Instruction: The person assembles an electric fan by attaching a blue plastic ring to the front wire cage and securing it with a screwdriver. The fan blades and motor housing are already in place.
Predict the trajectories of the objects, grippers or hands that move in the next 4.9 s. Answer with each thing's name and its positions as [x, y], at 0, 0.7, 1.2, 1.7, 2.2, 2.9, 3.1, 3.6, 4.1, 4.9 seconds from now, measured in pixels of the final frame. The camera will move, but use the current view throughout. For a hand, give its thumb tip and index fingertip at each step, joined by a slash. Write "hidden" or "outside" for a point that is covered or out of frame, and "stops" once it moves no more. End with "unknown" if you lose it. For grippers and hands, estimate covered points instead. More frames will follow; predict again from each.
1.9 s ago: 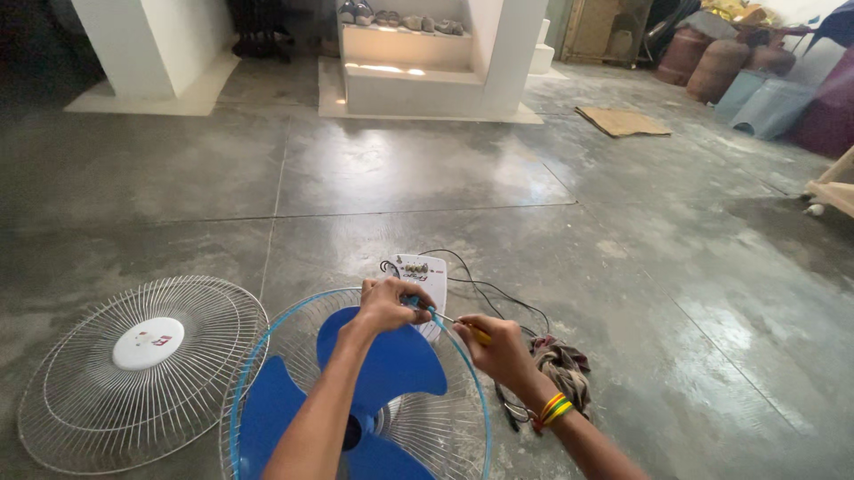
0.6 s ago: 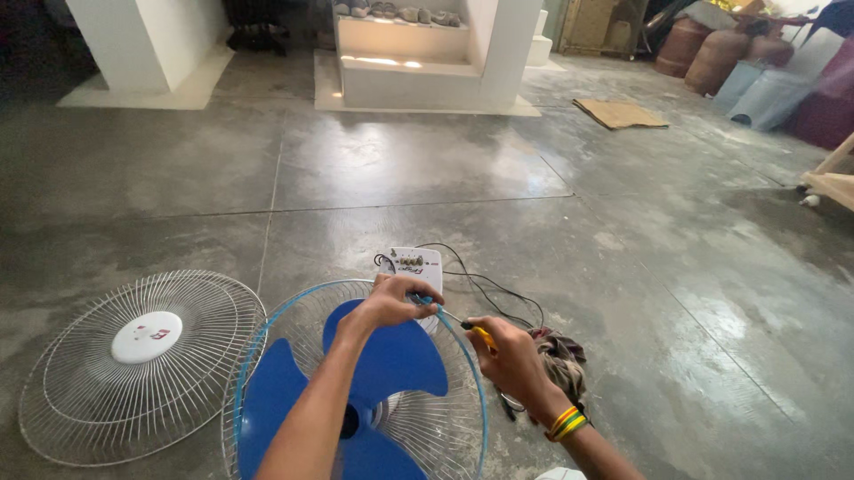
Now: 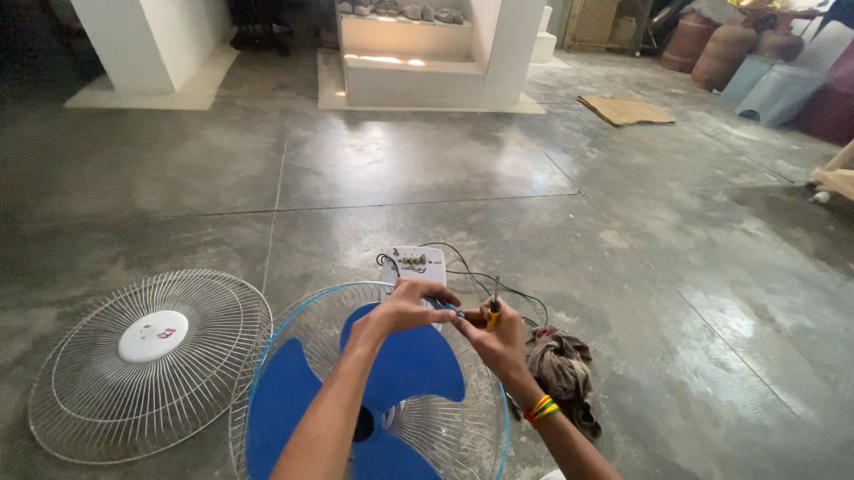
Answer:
yellow-handled screwdriver: [494, 309] [484, 319] [489, 335] [478, 332] [486, 339] [488, 339] [493, 350] [495, 345] [493, 355] [489, 352]
left hand: [445, 317]/[453, 299] [446, 314]/[441, 303] [445, 313]/[440, 303] [447, 313]/[441, 303] [447, 314]/[447, 305] [454, 321]/[453, 311] [457, 324]/[456, 313] [457, 329]/[454, 316] stops
right hand: [454, 316]/[475, 315] [473, 329]/[484, 327] [486, 341]/[481, 324] [479, 333]/[475, 327] [481, 330]/[476, 339] [488, 332]/[485, 342] [491, 335]/[487, 346] [487, 345]/[486, 337] [487, 353]/[490, 342] [486, 341]/[492, 350]

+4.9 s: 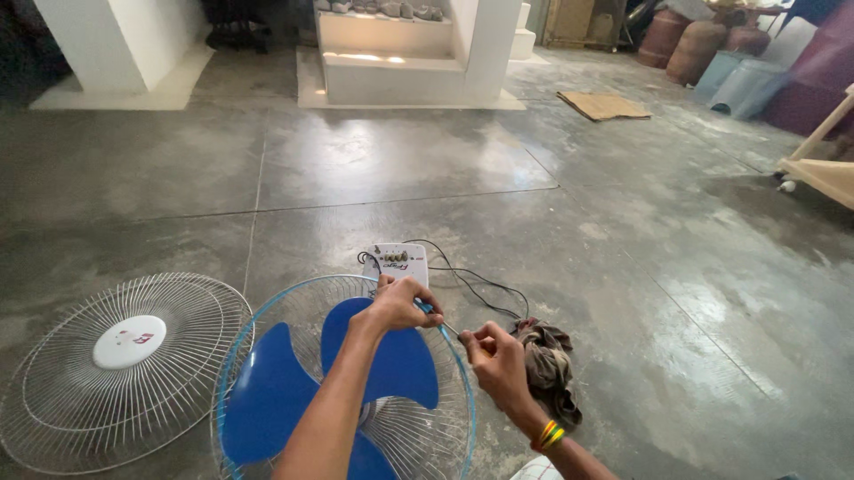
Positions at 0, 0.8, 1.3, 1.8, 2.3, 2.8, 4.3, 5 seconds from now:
left hand: [439, 326]/[437, 314] [441, 329]/[442, 316] [440, 331]/[439, 318] [441, 329]/[441, 317] [440, 324]/[439, 311] [426, 302]/[420, 296] [427, 296]/[418, 301] [427, 293]/[418, 297]
right hand: [465, 332]/[471, 341] [472, 334]/[472, 345] [461, 343]/[469, 342] [465, 348]/[467, 339] [471, 334]/[468, 344] [462, 340]/[463, 322] [465, 336]/[466, 346] [459, 338]/[463, 339]

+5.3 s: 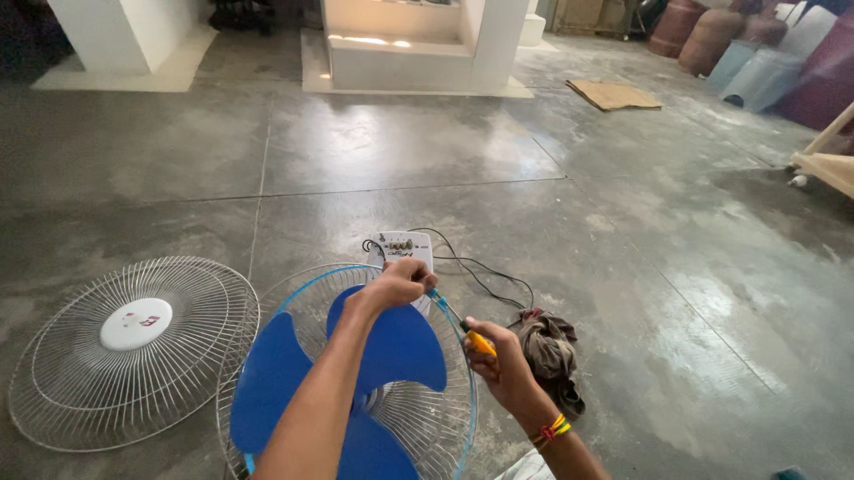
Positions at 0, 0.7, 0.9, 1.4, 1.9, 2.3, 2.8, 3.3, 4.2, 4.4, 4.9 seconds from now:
yellow-handled screwdriver: [474, 336] [469, 332] [477, 339] [479, 331] [489, 302] [479, 301] [472, 326] [476, 323] [483, 324] stops
right hand: [469, 325]/[470, 326] [478, 317]/[480, 325] [472, 326]/[472, 325] [475, 321]/[464, 334] [452, 299]/[462, 306] [448, 295]/[450, 298] [461, 321]/[464, 318] [468, 321]/[471, 312] [475, 320]/[479, 311] [472, 321]/[476, 311] [478, 324]/[482, 315]

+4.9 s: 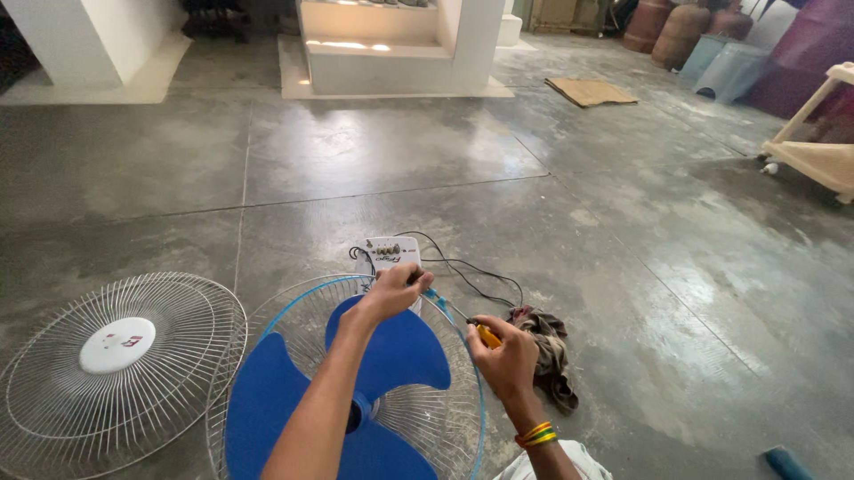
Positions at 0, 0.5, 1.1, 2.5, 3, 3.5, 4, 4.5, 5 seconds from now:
yellow-handled screwdriver: [482, 329] [487, 329] [475, 328] [462, 323] stops
left hand: [432, 277]/[425, 285] [435, 277]/[427, 283] [431, 277]/[421, 285] [422, 273]/[413, 281] [415, 277]/[415, 273] [407, 274]/[417, 272] [411, 289]/[415, 280] [419, 297]/[417, 285] [410, 288]/[414, 279]
right hand: [472, 326]/[476, 317] [475, 326]/[480, 317] [465, 326]/[465, 315] [449, 318]/[453, 303] stops

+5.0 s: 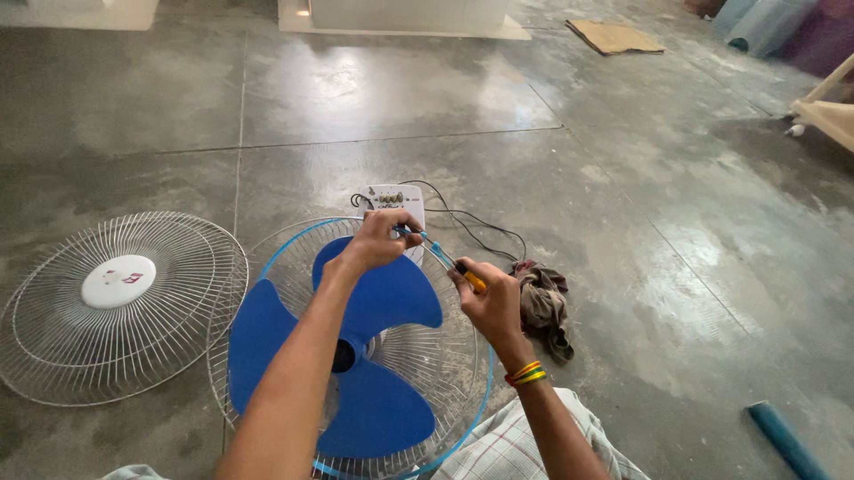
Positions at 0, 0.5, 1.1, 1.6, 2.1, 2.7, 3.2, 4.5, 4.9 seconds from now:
yellow-handled screwdriver: [467, 273] [498, 279] [462, 277] [456, 271] [458, 277] [460, 278] [463, 280] [471, 287] [471, 287]
blue plastic ring: [364, 349] [358, 344] [349, 339] [349, 344] [345, 352] [345, 346] [346, 347] [347, 357] [351, 345]
left hand: [416, 237]/[420, 229] [410, 230]/[411, 220] [341, 221]/[345, 210] [311, 225]/[315, 217] [232, 278]/[233, 268] [217, 393]/[222, 398] [220, 396]/[224, 405] [385, 225]/[382, 204] [409, 234]/[410, 223]
right hand: [453, 272]/[458, 258] [480, 271]/[489, 266] [443, 273]/[447, 269] [442, 271]/[451, 262] [447, 277]/[456, 269] [450, 277]/[460, 271] [453, 279]/[465, 274] [462, 286]/[470, 281] [464, 287]/[470, 278]

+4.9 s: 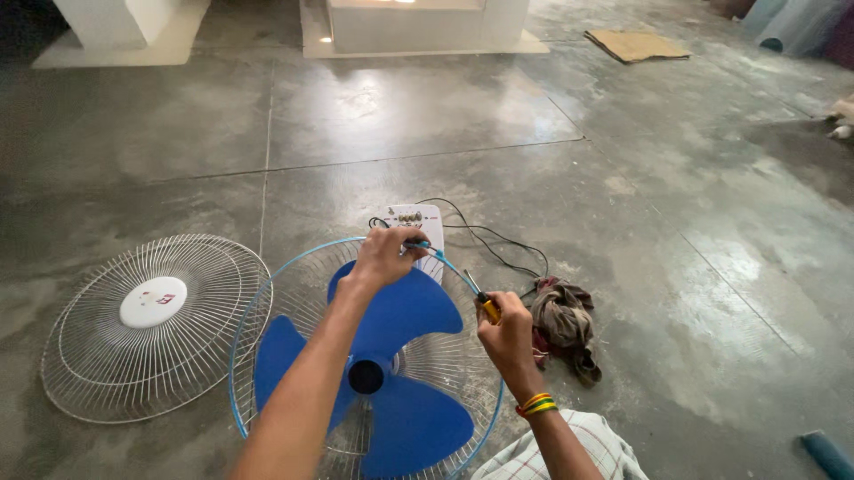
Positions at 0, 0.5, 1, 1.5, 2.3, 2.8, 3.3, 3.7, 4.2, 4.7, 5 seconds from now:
yellow-handled screwdriver: [487, 304] [485, 274] [471, 263] [466, 263] [474, 262] [465, 262] [470, 264] [470, 265] [469, 265] [474, 273] [473, 271]
left hand: [424, 252]/[425, 240] [413, 247]/[417, 234] [411, 248]/[416, 233] [412, 247]/[415, 234] [409, 238]/[408, 231] [406, 238]/[407, 235] [405, 240]/[410, 236] [407, 240]/[412, 233] [408, 241]/[413, 234] stops
right hand: [479, 304]/[486, 295] [476, 273]/[471, 260] [462, 263]/[456, 252] [460, 268]/[462, 255] [466, 269]/[471, 257] [471, 258]/[469, 261] [469, 264]/[472, 262] [475, 259]/[472, 271] [475, 255]/[472, 268] [463, 265]/[468, 272] [460, 262]/[464, 273]

